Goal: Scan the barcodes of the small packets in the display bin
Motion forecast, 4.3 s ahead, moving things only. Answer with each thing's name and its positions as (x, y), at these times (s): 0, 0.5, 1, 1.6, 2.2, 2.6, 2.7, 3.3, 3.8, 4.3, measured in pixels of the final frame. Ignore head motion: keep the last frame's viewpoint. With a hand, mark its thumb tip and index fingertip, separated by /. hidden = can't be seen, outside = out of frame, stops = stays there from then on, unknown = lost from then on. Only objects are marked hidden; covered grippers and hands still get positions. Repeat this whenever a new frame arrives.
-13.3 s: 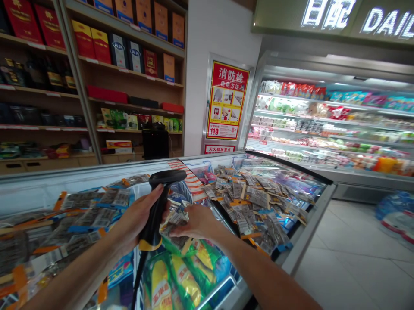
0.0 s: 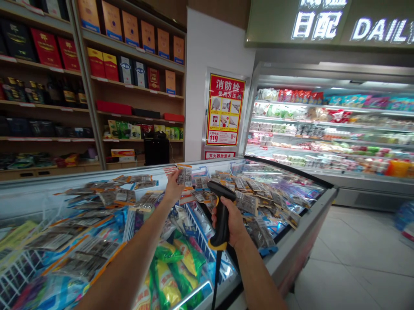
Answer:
black and yellow barcode scanner: (222, 214) (229, 210) (228, 209) (215, 220) (215, 221) (215, 221) (216, 221) (228, 212) (227, 211) (224, 213)
small orange-edged snack packet: (184, 176) (202, 171) (209, 180) hidden hidden hidden hidden hidden hidden hidden
small orange-edged snack packet: hidden hidden hidden (155, 199) (164, 184) (183, 171) (185, 174) (196, 172) (210, 174) hidden
left hand: (182, 186)/(184, 170) (202, 180)/(201, 166) (204, 187)/(204, 175) (161, 202)/(154, 190) (166, 190)/(166, 180) (183, 184)/(182, 167) (185, 185)/(184, 168) (193, 182)/(193, 167) (208, 184)/(208, 170) (180, 189)/(183, 175)
right hand: (222, 196)/(215, 202) (232, 193)/(227, 200) (230, 193)/(225, 199) (213, 201)/(208, 208) (213, 201)/(207, 207) (213, 201)/(208, 209) (214, 201)/(209, 208) (230, 194)/(225, 201) (230, 193)/(226, 200) (225, 196)/(221, 202)

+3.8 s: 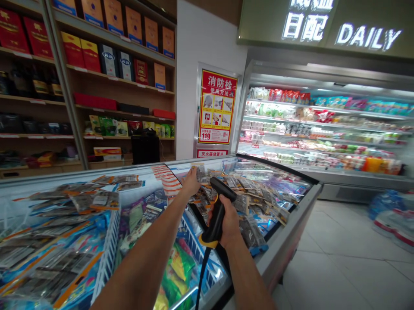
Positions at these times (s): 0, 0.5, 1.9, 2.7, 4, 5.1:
black and yellow barcode scanner: (217, 212) (213, 214) (211, 216) (211, 218) (226, 210) (212, 218)
small orange-edged snack packet: hidden hidden hidden (172, 171) (210, 173) hidden
left hand: (199, 183)/(199, 169) (168, 189)/(171, 174) (114, 193)/(96, 189) (170, 175)/(170, 167) (211, 179)/(211, 168) (161, 196)/(154, 192)
right hand: (221, 193)/(216, 200) (215, 196)/(211, 203) (212, 199)/(208, 205) (211, 198)/(206, 204) (230, 195)/(226, 203) (212, 200)/(209, 207)

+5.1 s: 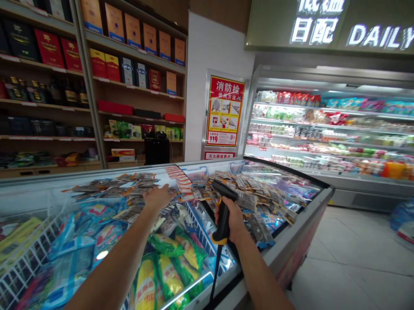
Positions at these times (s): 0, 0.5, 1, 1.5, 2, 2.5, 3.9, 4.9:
black and yellow barcode scanner: (223, 212) (223, 212) (223, 212) (225, 211) (239, 207) (238, 206) (219, 217) (224, 214)
small blue-edged snack packet: (169, 192) (173, 180) (188, 179) (194, 181) (210, 168) (223, 175) hidden hidden
left hand: (176, 193)/(169, 189) (173, 188)/(171, 176) (185, 189)/(186, 173) (187, 191)/(191, 175) (207, 175)/(206, 162) (220, 181)/(221, 172) (183, 180)/(186, 170) unknown
right hand: (223, 196)/(220, 203) (223, 196)/(218, 201) (223, 197)/(217, 203) (227, 195)/(221, 201) (245, 193)/(240, 199) (242, 193)/(237, 200) (218, 200)/(213, 206) (225, 197)/(221, 205)

